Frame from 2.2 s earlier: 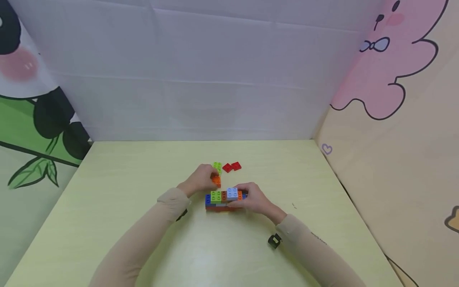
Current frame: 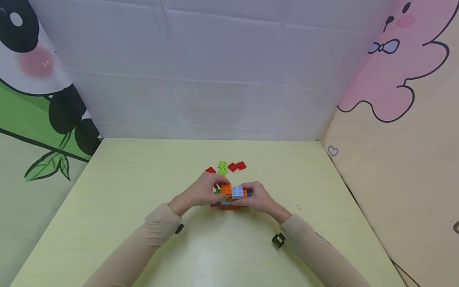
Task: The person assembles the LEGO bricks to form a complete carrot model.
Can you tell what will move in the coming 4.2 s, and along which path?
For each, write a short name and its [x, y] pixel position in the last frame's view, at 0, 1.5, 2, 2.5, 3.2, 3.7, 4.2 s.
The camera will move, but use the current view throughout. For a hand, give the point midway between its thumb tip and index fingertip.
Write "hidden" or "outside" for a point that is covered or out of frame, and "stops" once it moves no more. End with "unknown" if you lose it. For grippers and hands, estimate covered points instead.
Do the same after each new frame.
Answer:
right hand: [227, 197] [227, 196] [227, 196] [228, 197] [234, 178] [237, 166] [235, 168]

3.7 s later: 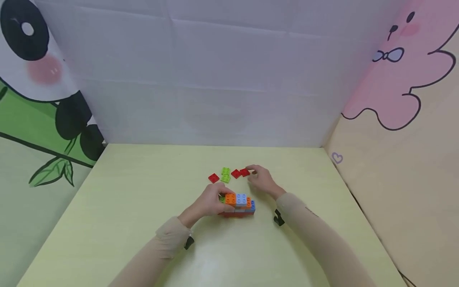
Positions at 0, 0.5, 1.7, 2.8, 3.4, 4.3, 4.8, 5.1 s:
red square LEGO plate: [245, 172] [244, 174] [250, 180] [248, 196] stops
right hand: [240, 172] [238, 174] [243, 180] [238, 197] [238, 198] [236, 199] [231, 199] [231, 199]

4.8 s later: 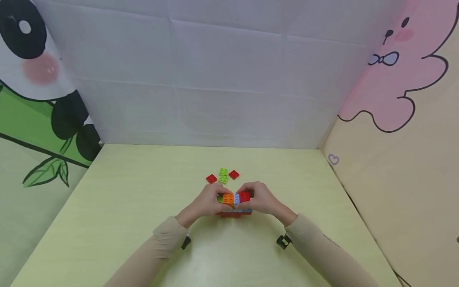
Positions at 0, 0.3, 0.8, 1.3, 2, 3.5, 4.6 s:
red square LEGO plate: [212, 179] [212, 179] [212, 179] [212, 179] [211, 178] [217, 189] [221, 196]
left hand: [227, 202] [227, 202] [221, 197] [203, 175] [208, 180] [217, 189] [221, 197]

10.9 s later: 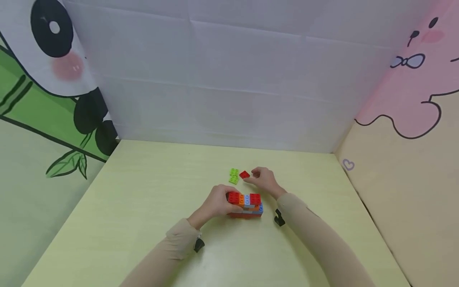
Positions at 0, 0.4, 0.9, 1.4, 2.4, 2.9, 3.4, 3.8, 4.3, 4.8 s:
red square LEGO plate: [245, 175] [244, 174] [247, 176] [249, 173] [245, 191] [244, 195] stops
right hand: [241, 175] [236, 175] [238, 177] [240, 175] [237, 193] [235, 197] [236, 199] stops

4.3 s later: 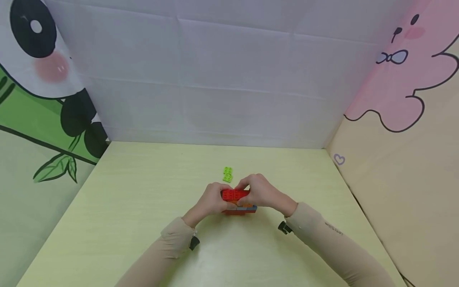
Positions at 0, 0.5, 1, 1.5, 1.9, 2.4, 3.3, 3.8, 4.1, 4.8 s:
lime green LEGO plate: [227, 178] [227, 178] [227, 178] [227, 178] [227, 178] [227, 178] [240, 172] [248, 173] [252, 181] [256, 192]
right hand: [230, 197] [229, 199] [229, 199] [232, 184] [228, 177] [221, 179] [231, 173] [239, 174] [242, 181] [246, 193]

